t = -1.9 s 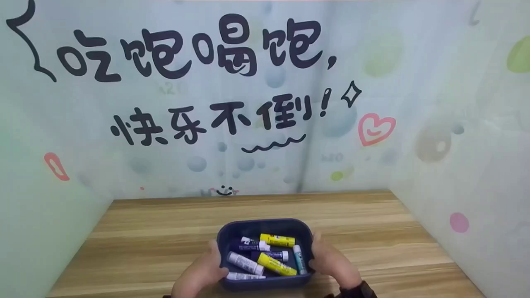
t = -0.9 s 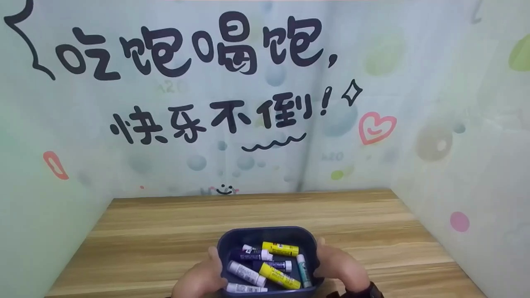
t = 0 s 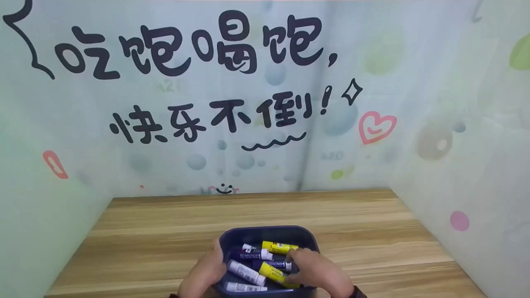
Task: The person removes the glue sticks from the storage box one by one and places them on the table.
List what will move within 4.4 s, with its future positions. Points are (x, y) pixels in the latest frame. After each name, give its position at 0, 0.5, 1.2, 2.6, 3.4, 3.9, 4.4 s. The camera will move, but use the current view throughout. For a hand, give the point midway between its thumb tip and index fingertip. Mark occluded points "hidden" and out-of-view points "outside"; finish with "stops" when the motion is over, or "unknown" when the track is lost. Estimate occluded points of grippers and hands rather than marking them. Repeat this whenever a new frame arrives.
yellow glue stick: (277, 275) (277, 274) (283, 261) (343, 261) stops
right hand: (286, 267) (280, 276) (283, 258) (342, 263) (340, 250) (321, 224) (286, 246)

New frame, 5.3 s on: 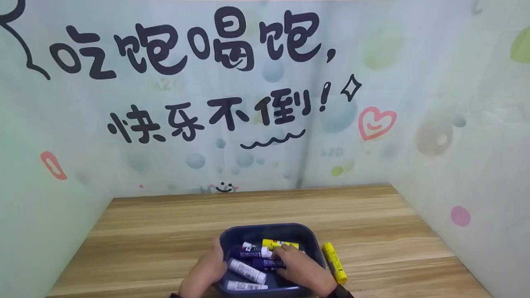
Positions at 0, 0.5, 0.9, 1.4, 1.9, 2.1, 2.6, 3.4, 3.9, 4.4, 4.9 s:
navy glue stick with white base: (272, 264) (272, 264) (273, 259) (284, 252) (305, 240) (315, 232) (339, 232) (345, 240) (346, 259) (345, 260) (342, 255)
right hand: (273, 258) (273, 258) (272, 254) (280, 243) (302, 227) (311, 221) (337, 218) (347, 231) (346, 255) (346, 256) (339, 234)

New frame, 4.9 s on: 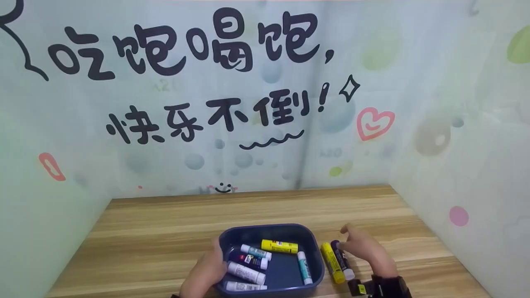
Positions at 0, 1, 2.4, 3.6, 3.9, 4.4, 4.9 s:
teal and white glue stick: (305, 268) (305, 268) hidden (301, 249) (310, 238) (326, 235) (349, 237)
right hand: (337, 234) (296, 238) (293, 259) (296, 246) (304, 235) (325, 224) (348, 225)

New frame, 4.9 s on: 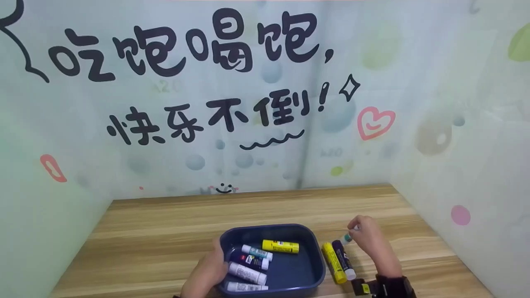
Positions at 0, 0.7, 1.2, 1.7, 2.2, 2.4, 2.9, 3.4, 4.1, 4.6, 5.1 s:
teal and white glue stick: (349, 237) (352, 254) (352, 257) stops
white glue stick: (247, 286) (247, 286) (247, 286) (247, 286) (247, 286) (247, 286) (247, 286) (247, 286) (246, 286) (253, 281) (278, 261)
right hand: (349, 224) (352, 251) (351, 252) (352, 234) (336, 224) (324, 225) (284, 246) (250, 282) (245, 282) (247, 275) (271, 250)

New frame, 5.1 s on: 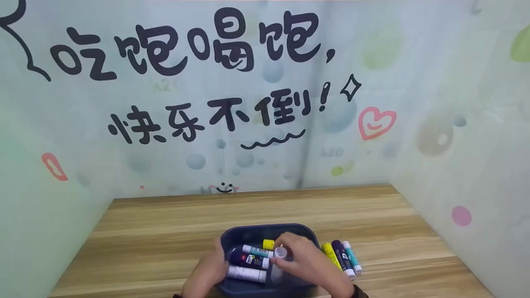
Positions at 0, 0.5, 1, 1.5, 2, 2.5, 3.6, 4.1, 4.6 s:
white glue stick: (279, 261) (317, 237) (356, 231) (361, 233) (362, 240) (364, 253) (362, 256) stops
right hand: (272, 249) (313, 221) (352, 213) (359, 219) (367, 233) (370, 258) (366, 252) (352, 216) (323, 214)

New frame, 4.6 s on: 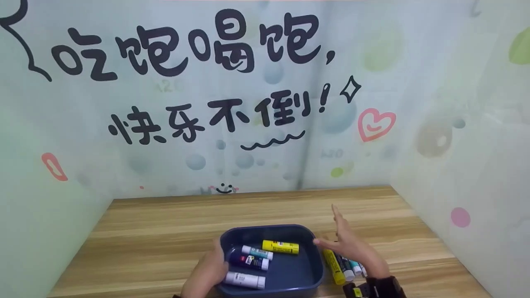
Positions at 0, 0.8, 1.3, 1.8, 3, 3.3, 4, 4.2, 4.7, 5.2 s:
white glue stick: (245, 281) (245, 281) (245, 281) (245, 281) (251, 278) (252, 275) (231, 251) (221, 247) (182, 246) (172, 254)
left hand: (220, 244) (220, 244) (220, 244) (219, 237) (252, 273) (253, 269) (233, 242) (222, 236) (182, 237) (170, 246)
right hand: (323, 215) (304, 235) (310, 234) stops

